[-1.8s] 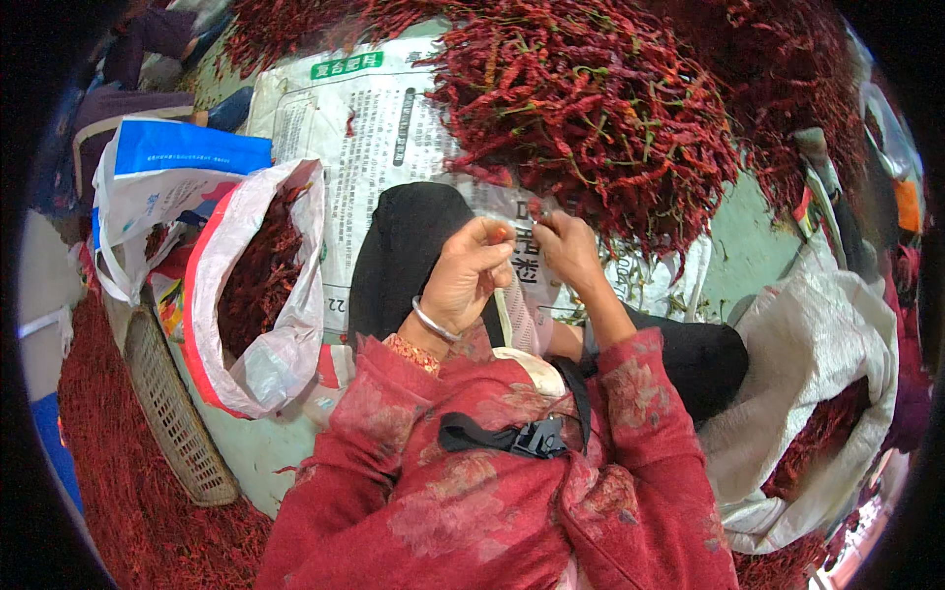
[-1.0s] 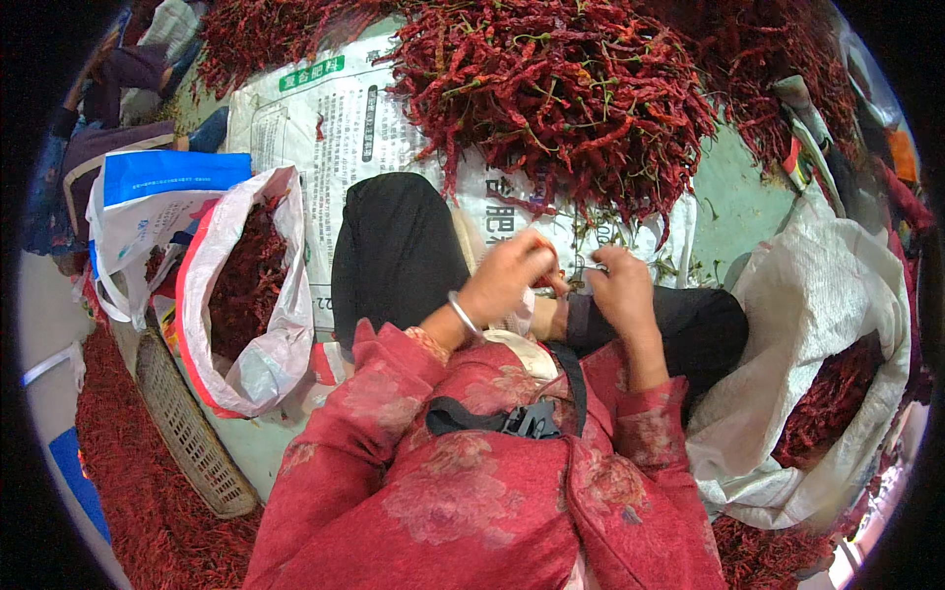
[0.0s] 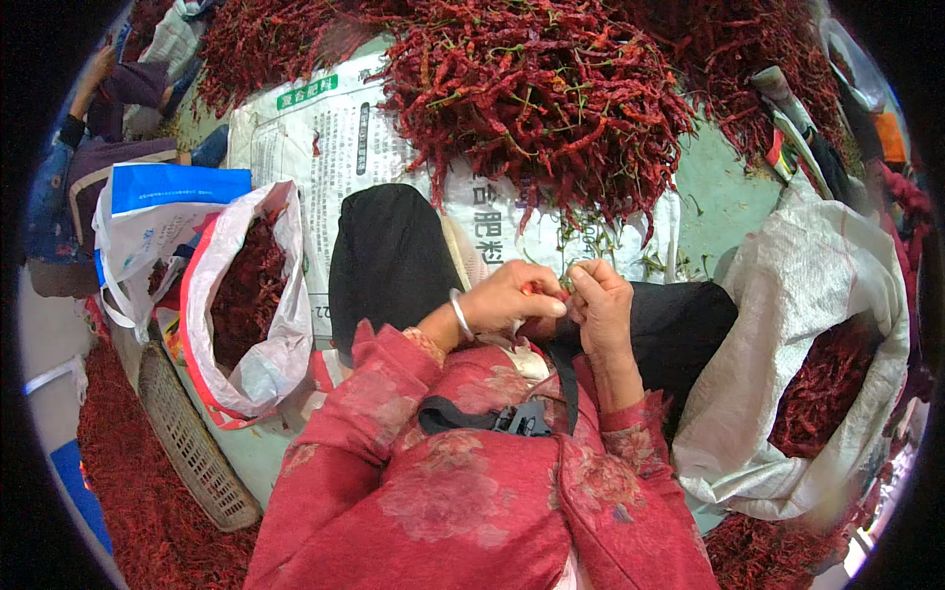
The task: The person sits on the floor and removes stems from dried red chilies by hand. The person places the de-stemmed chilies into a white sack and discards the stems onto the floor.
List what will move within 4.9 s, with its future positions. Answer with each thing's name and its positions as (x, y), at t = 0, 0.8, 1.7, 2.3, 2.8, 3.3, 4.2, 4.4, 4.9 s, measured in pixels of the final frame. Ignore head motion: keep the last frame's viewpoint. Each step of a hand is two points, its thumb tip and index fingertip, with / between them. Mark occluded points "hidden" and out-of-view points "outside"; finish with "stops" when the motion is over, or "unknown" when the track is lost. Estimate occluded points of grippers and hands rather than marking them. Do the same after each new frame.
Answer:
bunch of dried red chilies: (526, 302) (400, 268) (523, 269) (413, 230) (475, 275) (515, 306) (496, 309) (497, 311) (508, 296)
pair of dried red chilies: hidden hidden hidden hidden (542, 249) (537, 293) hidden hidden hidden
left hand: (557, 308)/(549, 307) (394, 215)/(416, 238) (548, 272)/(542, 275) (384, 196)/(399, 204) (496, 226)/(505, 223) (541, 283)/(546, 271) (528, 272)/(532, 274) (529, 277)/(536, 277) (535, 259)/(538, 262)
right hand: (577, 269)/(574, 275) (587, 290)/(583, 291) (561, 252)/(560, 259) (451, 202)/(471, 204) (530, 271)/(538, 280) (537, 301)/(541, 312) (539, 269)/(540, 264) (529, 286)/(535, 273) (567, 260)/(558, 261)

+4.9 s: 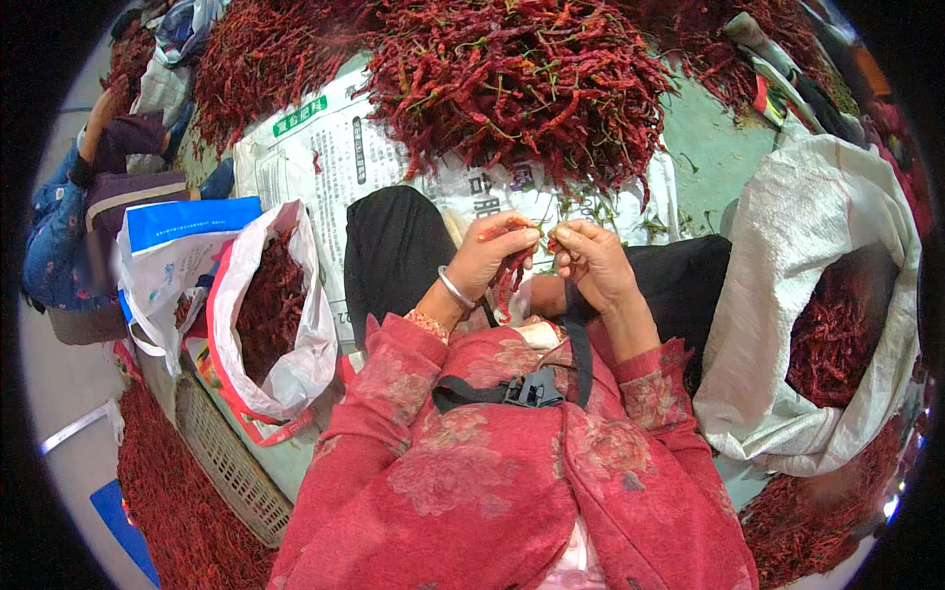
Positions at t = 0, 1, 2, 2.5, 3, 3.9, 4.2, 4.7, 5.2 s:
bunch of dried red chilies: (511, 271) (511, 270) (767, 307) (892, 336) hidden hidden hidden hidden hidden
left hand: (531, 232)/(536, 235) (541, 256)/(540, 252) (506, 257)/(506, 258) (891, 344)/(896, 268) unknown
right hand: (564, 229)/(556, 232) (544, 234)/(551, 240) (539, 248)/(550, 252) (552, 249)/(552, 248) (566, 247)/(565, 245) (541, 236)/(537, 229) (537, 223)/(539, 219) (543, 240)/(546, 238) (587, 251)/(590, 246)

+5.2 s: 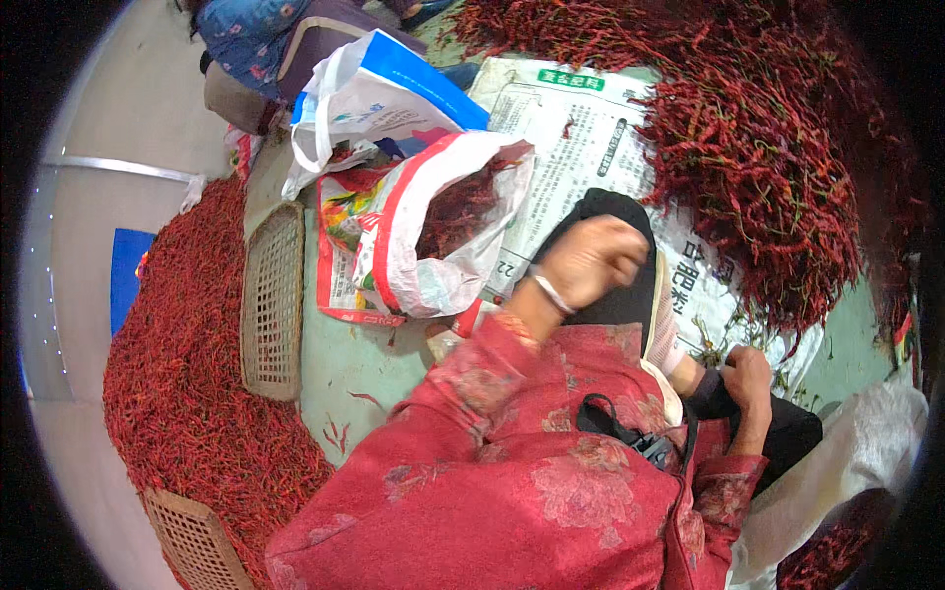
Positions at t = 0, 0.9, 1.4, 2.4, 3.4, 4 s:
left hand: (637, 244)/(638, 247) (647, 192)/(637, 178) (704, 266)/(708, 269) (706, 369)/(699, 377) (708, 344)/(706, 340) (668, 195)/(654, 187)
right hand: (727, 361)/(730, 358) (710, 339)/(711, 342) (732, 312)/(724, 312) (726, 341)/(730, 341) (714, 352)/(718, 352) (732, 333)/(725, 325)

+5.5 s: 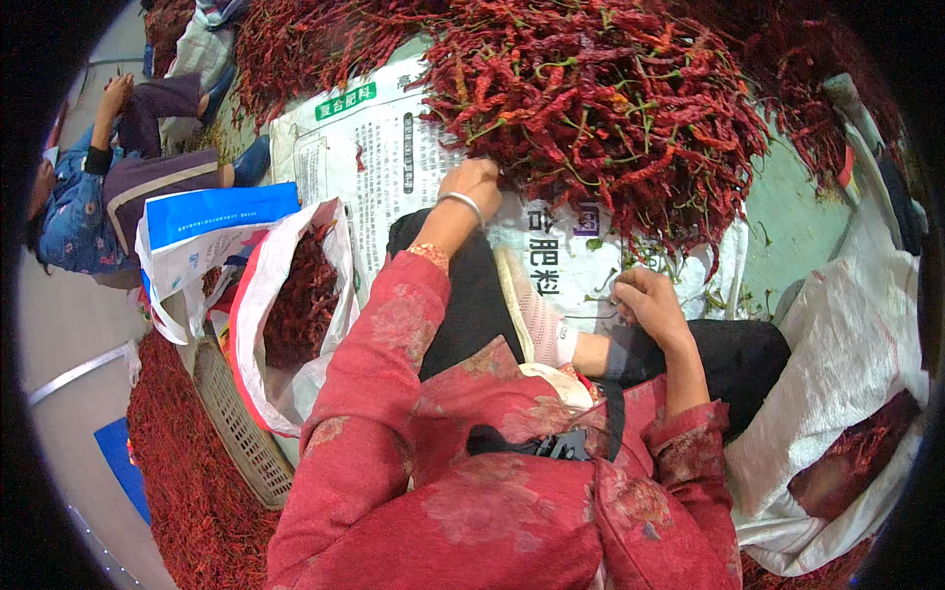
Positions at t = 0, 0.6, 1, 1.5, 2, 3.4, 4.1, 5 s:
bunch of dried red chilies: hidden (556, 347) (571, 320) (509, 282) (554, 319) (566, 335) (553, 335) (536, 295)
left hand: (494, 189)/(488, 179) (595, 324)/(592, 329) (604, 327)/(596, 314) (516, 225)/(523, 227) (584, 284)/(594, 287) (604, 308)/(601, 306) (588, 315)/(577, 317) (534, 241)/(554, 251)
right hand: (618, 288)/(616, 290) (604, 314)/(596, 309) (629, 292)/(629, 303) (588, 206)/(599, 212) (609, 304)/(605, 301) (611, 314)/(610, 317) (600, 288)/(610, 314) (640, 276)/(657, 263)

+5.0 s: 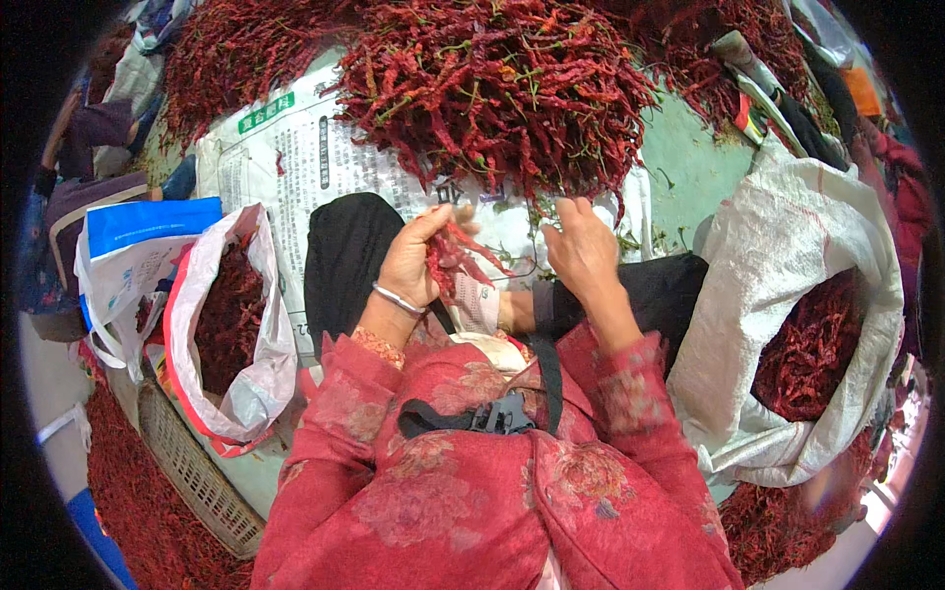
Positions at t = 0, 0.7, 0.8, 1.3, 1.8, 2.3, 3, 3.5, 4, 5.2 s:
bunch of dried red chilies: (452, 255) (487, 284) (487, 285) (480, 303) (468, 279) (464, 265) (484, 280) (480, 286) (470, 273) (457, 293)
single dried red chili: hidden (487, 203) (487, 203) (487, 203) (499, 242) hidden hidden hidden hidden hidden
left hand: (443, 205)/(463, 212) (505, 239)/(510, 244) (509, 242)/(509, 248) (508, 266)/(507, 265) (484, 233)/(490, 230) (480, 224)/(477, 222) (494, 238)/(509, 233) (513, 249)/(517, 256) (496, 230)/(489, 230) (485, 243)/(494, 250)
right hand: (549, 229)/(564, 214) (529, 294)/(525, 291) (545, 270)/(544, 257) (540, 246)/(557, 254) (498, 256)/(499, 262) (544, 214)/(548, 210) (507, 300)/(511, 310) (527, 242)/(527, 251) (534, 193)/(548, 191) (600, 271)/(595, 265)

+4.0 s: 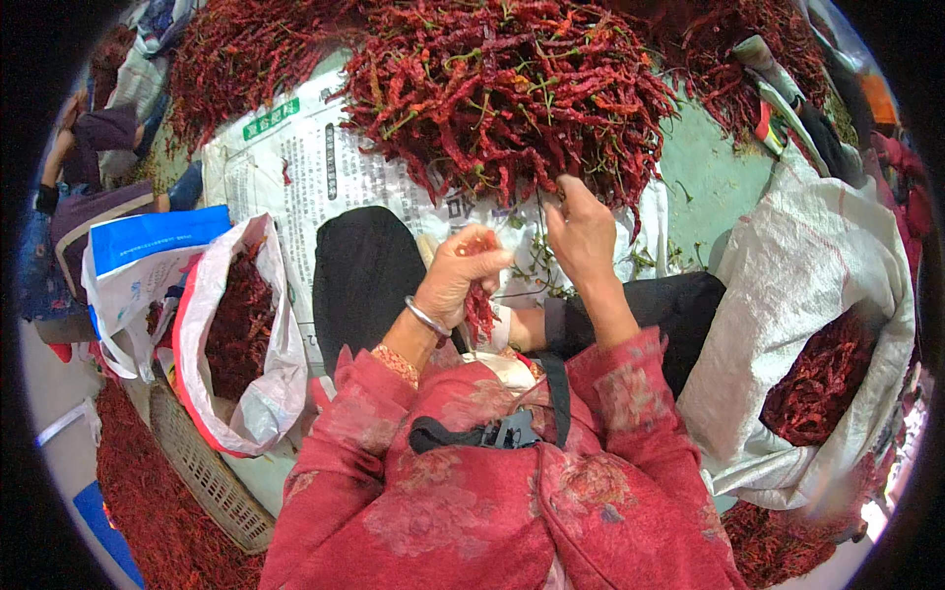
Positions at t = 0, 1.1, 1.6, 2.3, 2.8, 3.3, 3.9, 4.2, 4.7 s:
bunch of dried red chilies: (477, 295) (463, 321) (480, 293) (534, 309) (521, 308) (449, 295) (508, 311) (471, 310) (499, 305)
single dried red chili: hidden hidden hidden (512, 234) (512, 234) (536, 230) hidden hidden hidden
left hand: (503, 251)/(497, 250) (491, 269)/(501, 276) (494, 246)/(498, 246) (554, 308)/(556, 294) (537, 297)/(536, 289) (457, 240)/(455, 243) (536, 279)/(530, 287) (488, 266)/(495, 271) (514, 261)/(521, 257)
right hand: (544, 208)/(558, 204) (610, 300)/(605, 293) (530, 224)/(529, 236) (602, 298)/(595, 302) (579, 278)/(580, 281) (520, 257)/(519, 251) (541, 266)/(549, 277) (584, 267)/(593, 262) (546, 285)/(539, 294)

